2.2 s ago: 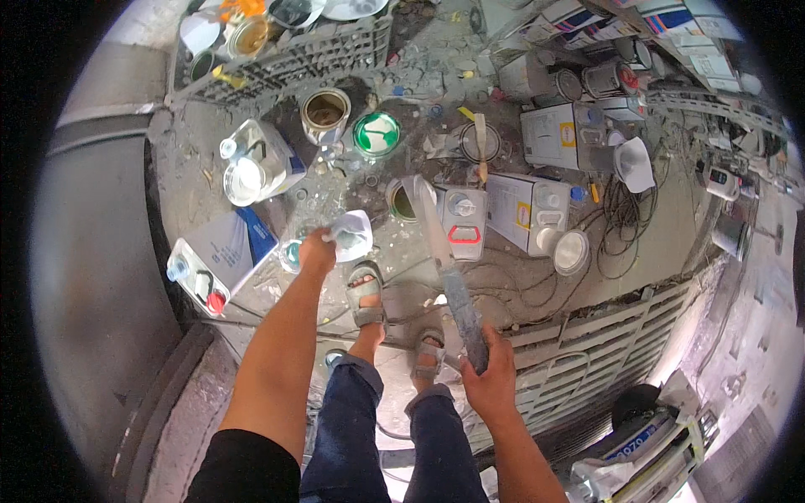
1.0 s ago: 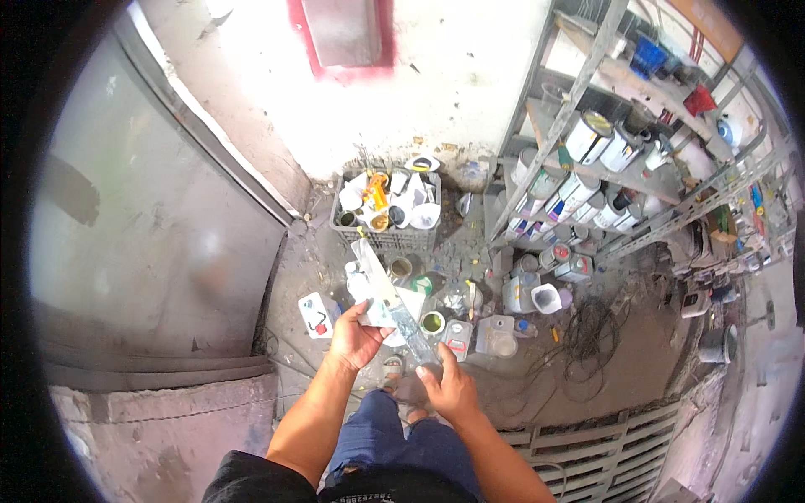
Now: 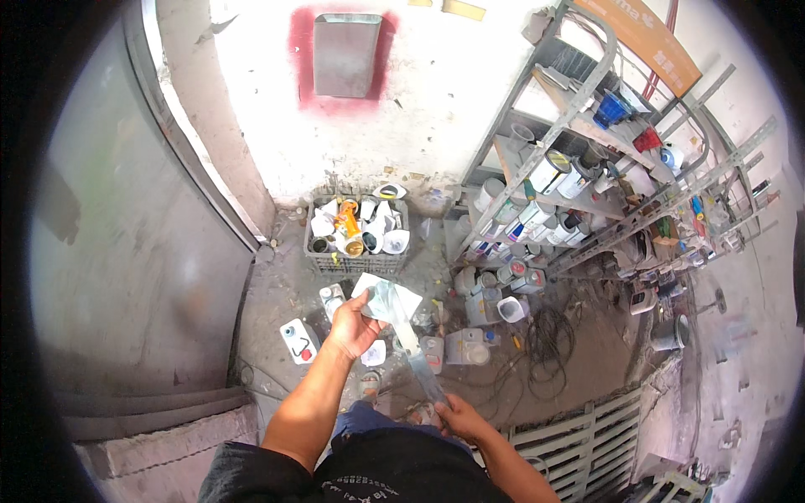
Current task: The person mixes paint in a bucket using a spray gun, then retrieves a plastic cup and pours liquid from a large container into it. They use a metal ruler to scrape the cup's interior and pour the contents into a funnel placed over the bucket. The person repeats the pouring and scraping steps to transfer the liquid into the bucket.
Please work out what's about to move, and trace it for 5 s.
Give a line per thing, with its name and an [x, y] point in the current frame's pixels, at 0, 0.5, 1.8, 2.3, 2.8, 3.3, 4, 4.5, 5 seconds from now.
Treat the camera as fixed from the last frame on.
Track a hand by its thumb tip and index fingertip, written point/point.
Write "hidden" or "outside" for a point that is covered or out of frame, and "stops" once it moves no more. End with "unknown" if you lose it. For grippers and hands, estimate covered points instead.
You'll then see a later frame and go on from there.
long metal ruler: [411, 346] [448, 304] [447, 367] [429, 340] [464, 356] [425, 353] [445, 342] [470, 365] [467, 393]
paint-stained paper strainer: [386, 299] [382, 289] [377, 302] [384, 299] [383, 299] [394, 304] [378, 307] [339, 314] hidden
left hand: [365, 291]/[382, 288] [360, 276]/[378, 275] [346, 287]/[371, 284] [351, 285]/[375, 277] [349, 285]/[373, 279] [357, 289]/[384, 285] [346, 294]/[369, 286] [316, 304]/[332, 300] [303, 225]/[321, 239]
right hand: [435, 404]/[433, 403] [466, 381]/[481, 357] [468, 422]/[493, 393] [460, 387]/[473, 357] [473, 409]/[487, 390] [459, 392]/[479, 373] [475, 394]/[501, 366] [483, 417]/[506, 396] [473, 439]/[494, 426]

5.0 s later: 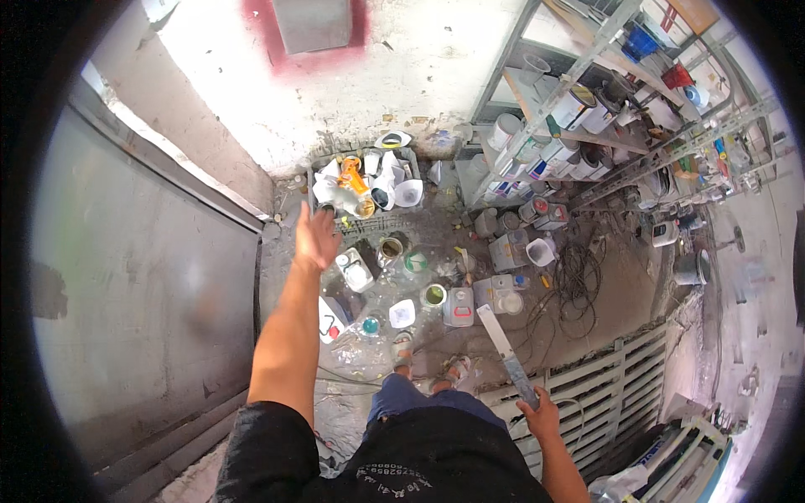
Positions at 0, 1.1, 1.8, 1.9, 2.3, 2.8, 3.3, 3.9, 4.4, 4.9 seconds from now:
long metal ruler: [508, 356] [636, 369] [642, 334] [653, 333] [621, 312] [579, 305] [553, 302] [551, 302] [542, 302] [549, 301]
left hand: [303, 204]/[327, 212] [456, 380]/[450, 374] [472, 425]/[457, 423] [472, 428]/[456, 423] [487, 442]/[467, 434] [506, 413]/[492, 408] [497, 315]/[494, 315] stops
right hand: [519, 404]/[538, 388] [653, 396]/[669, 387] [678, 348]/[679, 339] [680, 342]/[682, 333] [651, 315]/[651, 306] [591, 306]/[590, 295] [560, 303]/[559, 292] [554, 304]/[554, 293] [545, 303]/[545, 293] [552, 302]/[552, 291]

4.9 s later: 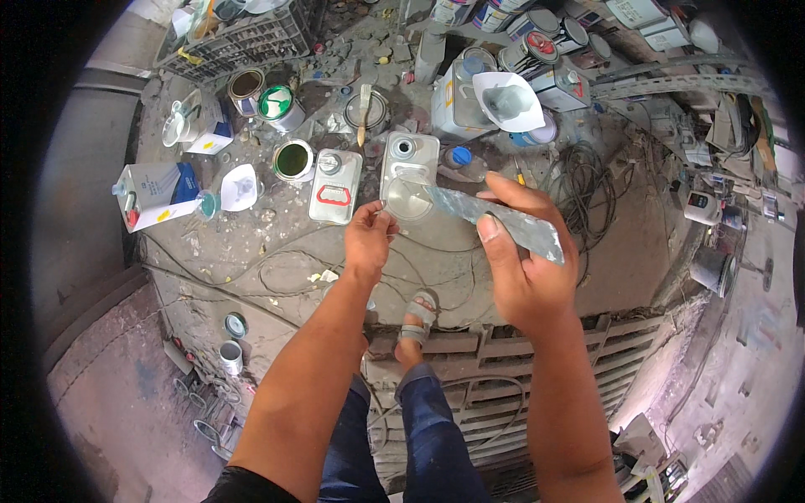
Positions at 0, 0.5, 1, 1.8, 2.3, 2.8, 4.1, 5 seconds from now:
long metal ruler: [478, 213] [460, 218] [466, 210] [467, 205] [465, 216] [451, 215] [464, 210] [531, 224]
right hand: [490, 222]/[499, 180] [463, 225]/[476, 194] [472, 216]/[478, 181] [477, 212]/[484, 179] [470, 221]/[481, 185] [456, 221]/[469, 193] [472, 213]/[485, 185] [581, 238]/[593, 204]

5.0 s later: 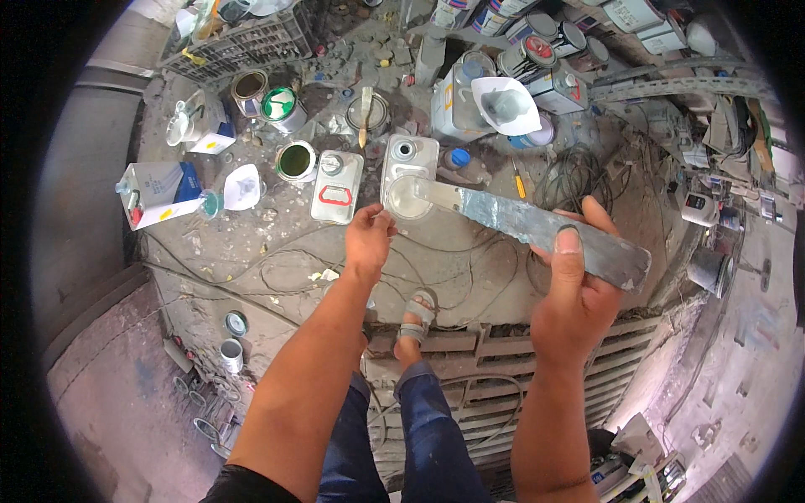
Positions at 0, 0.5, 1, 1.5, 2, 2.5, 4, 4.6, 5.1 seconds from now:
long metal ruler: [522, 223] [541, 237] [514, 225] [341, 201] [337, 176] [361, 166] hidden hidden hidden
spray gun with metal cup: [234, 363] [234, 363] [234, 363] [234, 363] [234, 363] [234, 363] [230, 366] [112, 420] [125, 490]
left hand: [385, 213]/[384, 210] [345, 362]/[348, 368] [341, 442]/[341, 442] [339, 461]/[331, 450] [310, 464]/[305, 451] [296, 462]/[291, 449] [260, 391]/[257, 389] [152, 415]/[148, 409] [164, 473]/[157, 468]
right hand: [569, 236]/[581, 204] [615, 253]/[614, 228] [610, 256]/[599, 240] [450, 255]/[434, 243] [384, 229]/[374, 217] [394, 214]/[384, 205] [436, 397]/[433, 382] [380, 480]/[394, 458] [505, 473]/[507, 459]

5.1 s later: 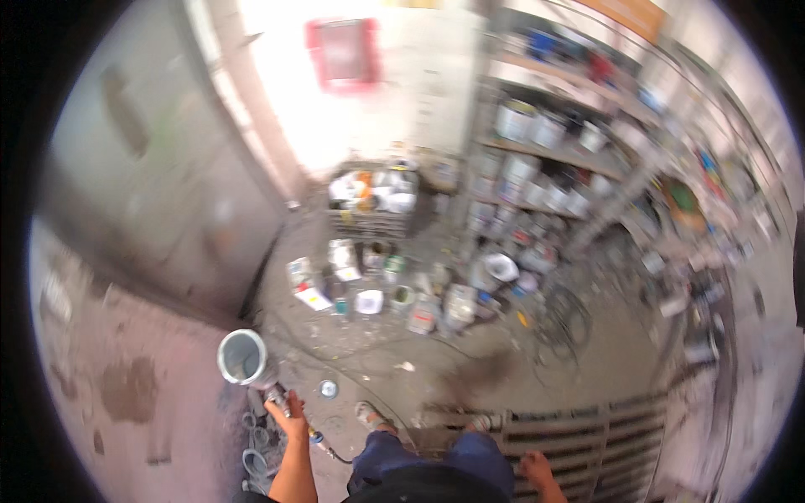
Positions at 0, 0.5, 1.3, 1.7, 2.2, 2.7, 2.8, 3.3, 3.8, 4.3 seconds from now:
spray gun with metal cup: [258, 373] [414, 349] [492, 264] [522, 239] [579, 260] [547, 312] [535, 327] [553, 344] [591, 363] [554, 415]
clean white paper strainer: hidden hidden hidden hidden hidden [674, 131] [674, 129] [680, 141] [688, 157] [556, 342]
left hand: [291, 393]/[280, 393] [432, 383]/[430, 378] [502, 306]/[493, 298] [534, 281]/[524, 278] [573, 305]/[566, 308] [546, 348]/[532, 347] [537, 359]/[521, 359] [550, 376]/[533, 375] [570, 373]/[566, 375] [553, 405]/[545, 407]
right hand: [524, 460]/[525, 455] [581, 480]/[580, 473] [672, 297]/[671, 293] [700, 171]/[699, 164] [666, 123]/[664, 118] [675, 117]/[673, 113] [678, 115]/[676, 111] [693, 108]/[692, 102] [702, 158]/[703, 150] [571, 327]/[557, 315]

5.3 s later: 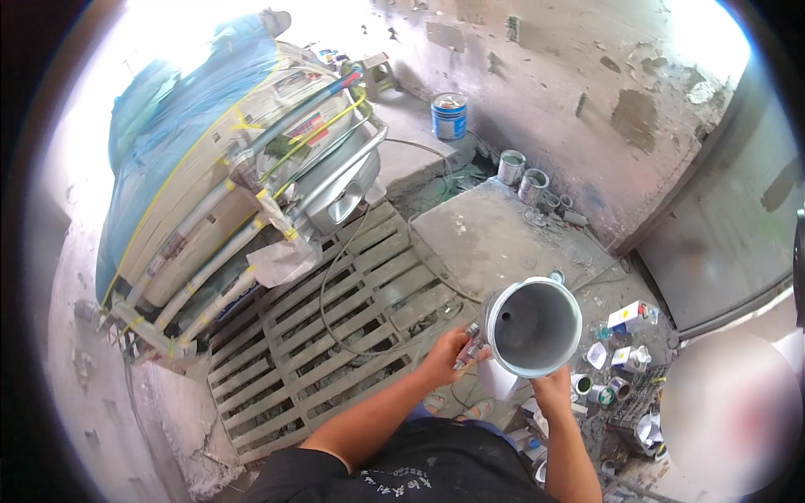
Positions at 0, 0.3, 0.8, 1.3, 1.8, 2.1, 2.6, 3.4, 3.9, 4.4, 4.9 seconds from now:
spray gun with metal cup: [516, 334] [509, 346] [475, 328] [425, 301] [464, 329] [435, 365] [467, 338] [509, 299] [525, 312] [531, 316] [527, 319]
clean white paper strainer: [502, 380] [488, 398] [461, 385] [452, 347] [555, 292] [450, 307] [435, 295] hidden hidden hidden hidden
left hand: [486, 354]/[475, 354] [484, 372]/[469, 367] [449, 363]/[442, 360] [428, 339]/[426, 339] [444, 353]/[438, 353] [448, 359]/[450, 350] [440, 348]/[443, 348] [507, 325]/[501, 330] [518, 330]/[511, 338] [523, 335]/[516, 341] [520, 339]/[513, 344]
right hand: [524, 365]/[535, 344] [501, 376]/[497, 355] [487, 367]/[485, 353] [468, 367]/[486, 344] [549, 357]/[577, 328] [453, 382]/[434, 358] [549, 405]/[571, 382] [523, 432]/[522, 437] [535, 419]/[529, 425] [538, 416]/[534, 423] [537, 418]/[537, 430]

